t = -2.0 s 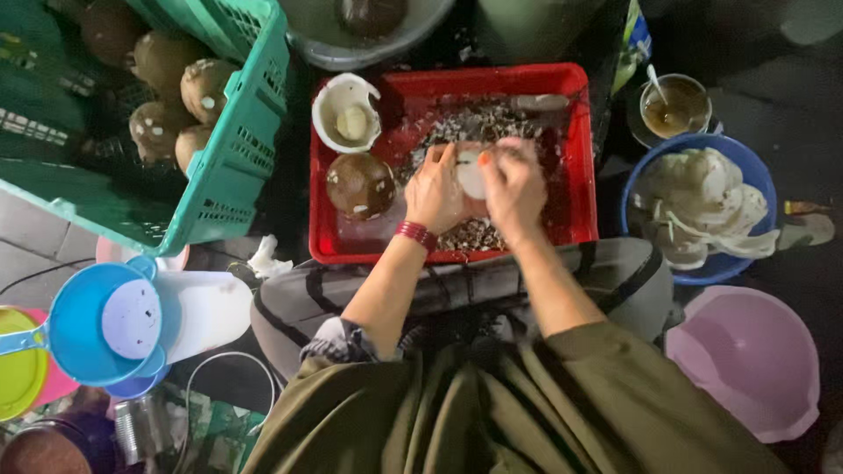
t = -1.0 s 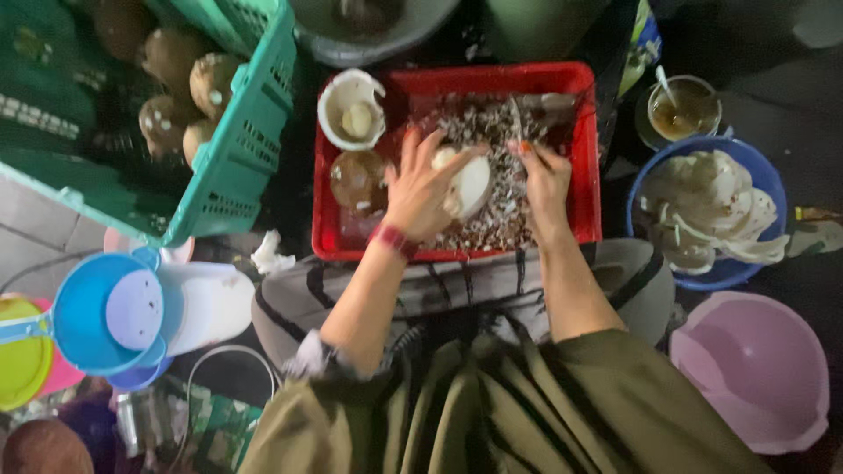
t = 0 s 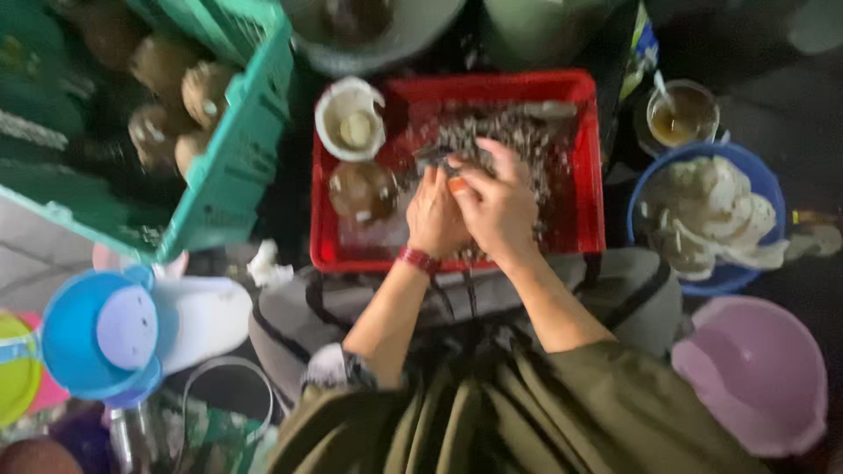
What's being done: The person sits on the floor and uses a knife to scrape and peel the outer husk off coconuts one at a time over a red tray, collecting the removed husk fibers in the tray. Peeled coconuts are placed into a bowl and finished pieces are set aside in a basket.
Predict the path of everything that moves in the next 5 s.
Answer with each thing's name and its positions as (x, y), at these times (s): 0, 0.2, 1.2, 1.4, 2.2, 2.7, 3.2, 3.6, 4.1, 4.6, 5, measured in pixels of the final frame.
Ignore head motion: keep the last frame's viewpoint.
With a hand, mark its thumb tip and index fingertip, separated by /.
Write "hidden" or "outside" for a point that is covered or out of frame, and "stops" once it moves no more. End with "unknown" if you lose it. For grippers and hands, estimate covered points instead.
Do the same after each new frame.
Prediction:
peeled white coconut: (454, 195) (470, 189) (466, 185) (474, 182) (473, 192) (481, 196) (477, 184) (479, 188) (475, 183) (466, 193) (473, 183)
small peeling knife: (441, 158) (476, 134) (493, 168) (491, 134) hidden hidden (498, 137) (488, 142) (480, 151) (471, 162) (489, 161)
left hand: (485, 213)/(457, 165) (481, 225)/(459, 161) (485, 205)/(459, 148) (484, 213)/(467, 155) (482, 230)/(467, 160) (475, 216)/(487, 166) (487, 217)/(469, 159) (488, 224)/(475, 159) (481, 207)/(472, 163) (493, 210)/(473, 163) (489, 213)/(475, 156)
right hand: (480, 166)/(478, 164) (475, 154)/(467, 157) (490, 166)/(485, 161) (493, 153)/(481, 156) (487, 155)/(491, 159) (498, 157)/(484, 173) (497, 154)/(485, 159) (483, 164)/(479, 167) (490, 167)/(489, 164) (494, 171)/(488, 165) (497, 169)/(497, 163)

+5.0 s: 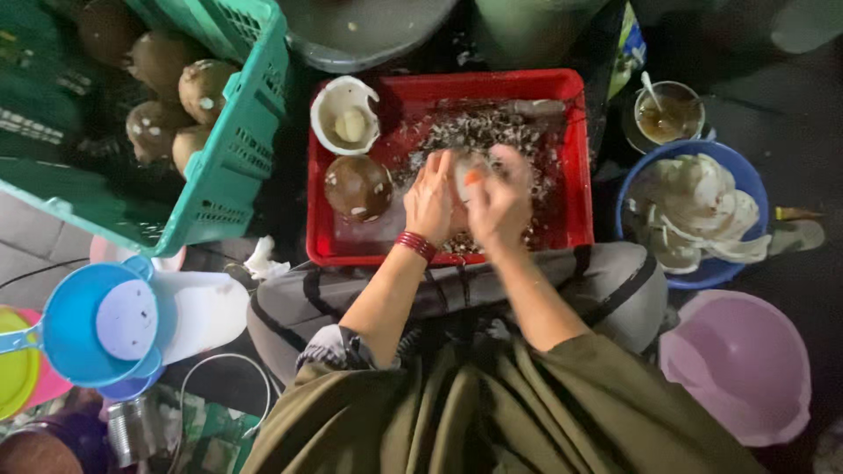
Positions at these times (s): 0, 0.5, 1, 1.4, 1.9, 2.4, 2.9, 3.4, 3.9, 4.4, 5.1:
small peeling knife: (479, 158) (479, 157) hidden hidden hidden (470, 141) (489, 154) (477, 136) (501, 140) (455, 156) (499, 137)
left hand: (480, 207)/(466, 153) (487, 207)/(451, 150) (484, 207)/(461, 153) (471, 218)/(475, 156) (473, 196)/(467, 142) (465, 206)/(462, 150) (471, 205)/(464, 149) (470, 215)/(465, 152) (471, 220)/(469, 152) (479, 202)/(461, 144) (472, 219)/(423, 168)
right hand: (487, 165)/(486, 160) (486, 165)/(484, 164) (489, 164)/(478, 170) (492, 172)/(480, 175) (478, 165)/(477, 168) (475, 163)/(475, 171) (495, 156)/(489, 159) (480, 156)/(473, 160) (499, 153)/(485, 159) (476, 165)/(478, 166) (495, 163)/(484, 152)

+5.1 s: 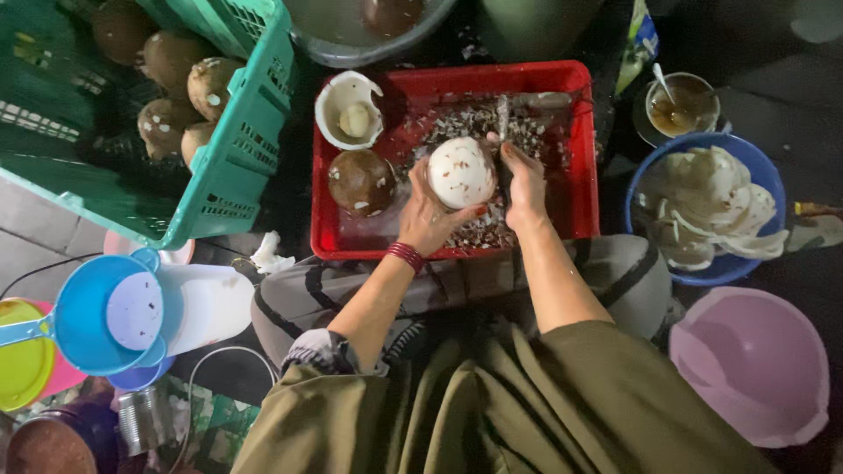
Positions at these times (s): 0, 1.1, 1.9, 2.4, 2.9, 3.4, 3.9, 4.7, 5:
peeled white coconut: (461, 172) (475, 172) (466, 170) (469, 168) (473, 163) (467, 171) (480, 167) (471, 164) (475, 170)
small peeling knife: (503, 125) hidden (486, 139) (485, 121) (510, 127) (487, 150) (477, 149) (463, 148) (472, 140)
left hand: (476, 210)/(425, 158) (480, 206)/(477, 139) (484, 194)/(463, 139) (486, 193)/(470, 135) (481, 200)/(469, 136) (486, 195)/(473, 136) (483, 198)/(472, 140) (479, 182)/(473, 140) (486, 195)/(475, 133)
right hand: (499, 152)/(488, 140) (499, 152)/(487, 154) (490, 162)/(484, 171) (494, 143)/(487, 146) (507, 147)/(491, 151) (486, 143)/(483, 135) (489, 141)/(483, 146) (490, 158)/(490, 158) (490, 149)/(490, 141)

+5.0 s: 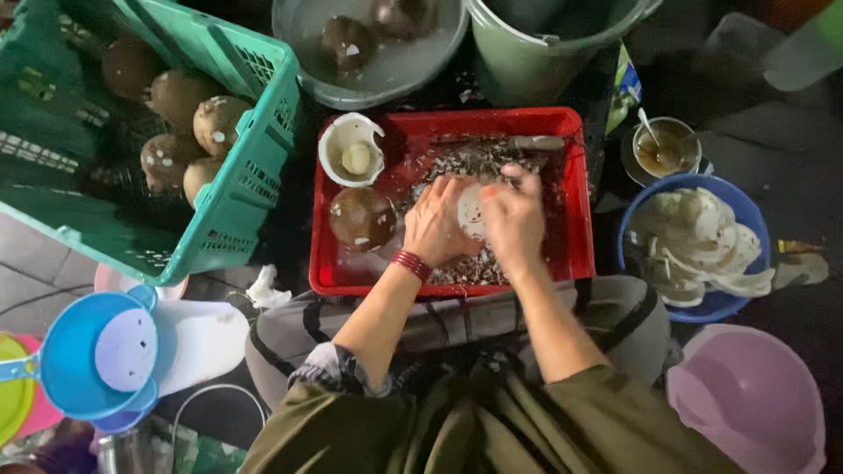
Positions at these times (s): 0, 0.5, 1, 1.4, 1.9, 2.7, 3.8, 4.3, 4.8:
peeled white coconut: (470, 211) (469, 205) (465, 208) (470, 208) (467, 217) (460, 209) (459, 205) (408, 153) (409, 170)
small peeling knife: (467, 182) (482, 169) (510, 168) (495, 164) (494, 179) (510, 163) (535, 142) (537, 145) (540, 149)
large knife with wooden handle: (508, 142) (508, 142) (508, 142) (508, 142) (508, 142) (508, 142) (508, 142) (489, 122) (416, 184)
left hand: (480, 234)/(470, 176) (482, 240)/(454, 172) (481, 238)/(451, 177) (483, 238)/(467, 183) (471, 252)/(468, 192) (473, 250)/(437, 186) (475, 239)/(441, 176) (404, 183)/(368, 142) (370, 176)/(382, 151)
right hand: (484, 191)/(484, 183) (487, 188)/(489, 183) (506, 186)/(498, 184) (499, 190)/(489, 192) (495, 199)/(486, 198) (504, 185)/(496, 177) (517, 155)/(517, 144) (509, 163)/(510, 161) (468, 226)/(469, 222)

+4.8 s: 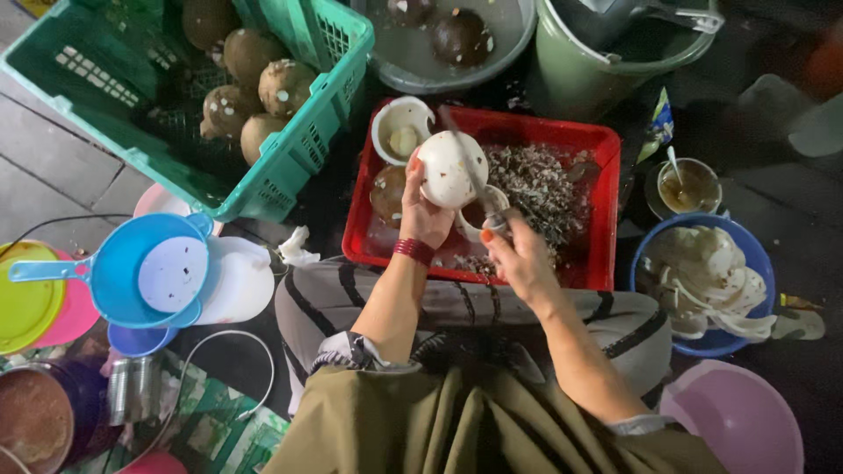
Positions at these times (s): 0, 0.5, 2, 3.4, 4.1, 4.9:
peeled white coconut: (450, 169) (457, 171) outside (466, 161) (478, 195) (490, 168)
large knife with wooden handle: (474, 174) (484, 208) (526, 147) (499, 198) (556, 187) (556, 187)
left hand: (415, 166)/(427, 146) (424, 172)/(433, 149) (442, 22)/outside (428, 151)/(442, 138) (474, 171)/(462, 147) (386, 164)/(400, 158)
right hand: (500, 228)/(500, 226) (477, 227)/(485, 222) (520, 194)/(515, 191) (499, 216)/(520, 192) (493, 204)/(478, 164) (515, 169)/(510, 126)

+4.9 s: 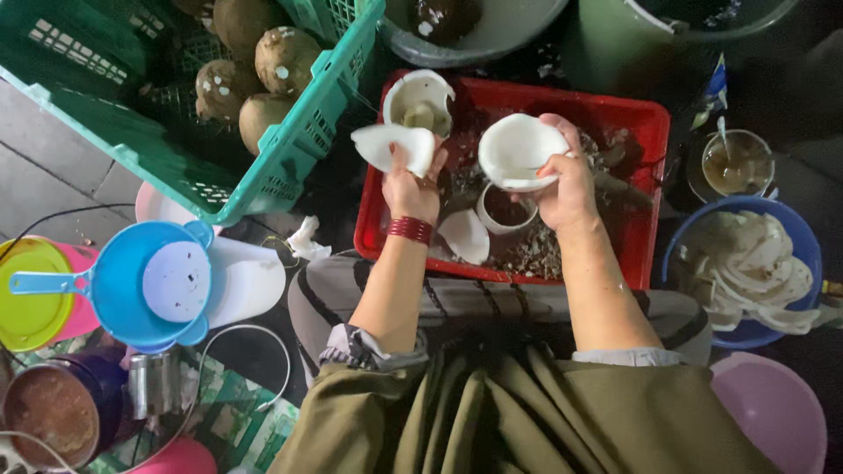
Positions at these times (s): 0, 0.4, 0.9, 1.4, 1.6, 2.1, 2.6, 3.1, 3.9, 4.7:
peeled white coconut: (519, 151) (451, 153) (388, 146) (442, 61) outside (457, 27) (473, 8) (525, 58) (721, 301) (721, 291)
broken piece of white coconut flesh: (464, 236) (464, 236) (469, 239) (473, 247) (467, 243) (496, 8) hidden hidden hidden hidden
left hand: (401, 143)/(416, 135) (443, 146)/(443, 132) (381, 143)/(375, 128) (445, 50)/(432, 26) outside (455, 40)/(442, 28) outside (479, 52)/(476, 26) (628, 233)/(632, 191) (496, 167)/(490, 140)
right hand: (549, 158)/(547, 104) (510, 185)/(505, 133) (451, 226)/(464, 223) (476, 234)/(477, 234) (476, 215)/(476, 218) (521, 19)/(511, 8) outside (558, 63)/(569, 39) (729, 318)/(734, 286) (687, 321)/(708, 312)

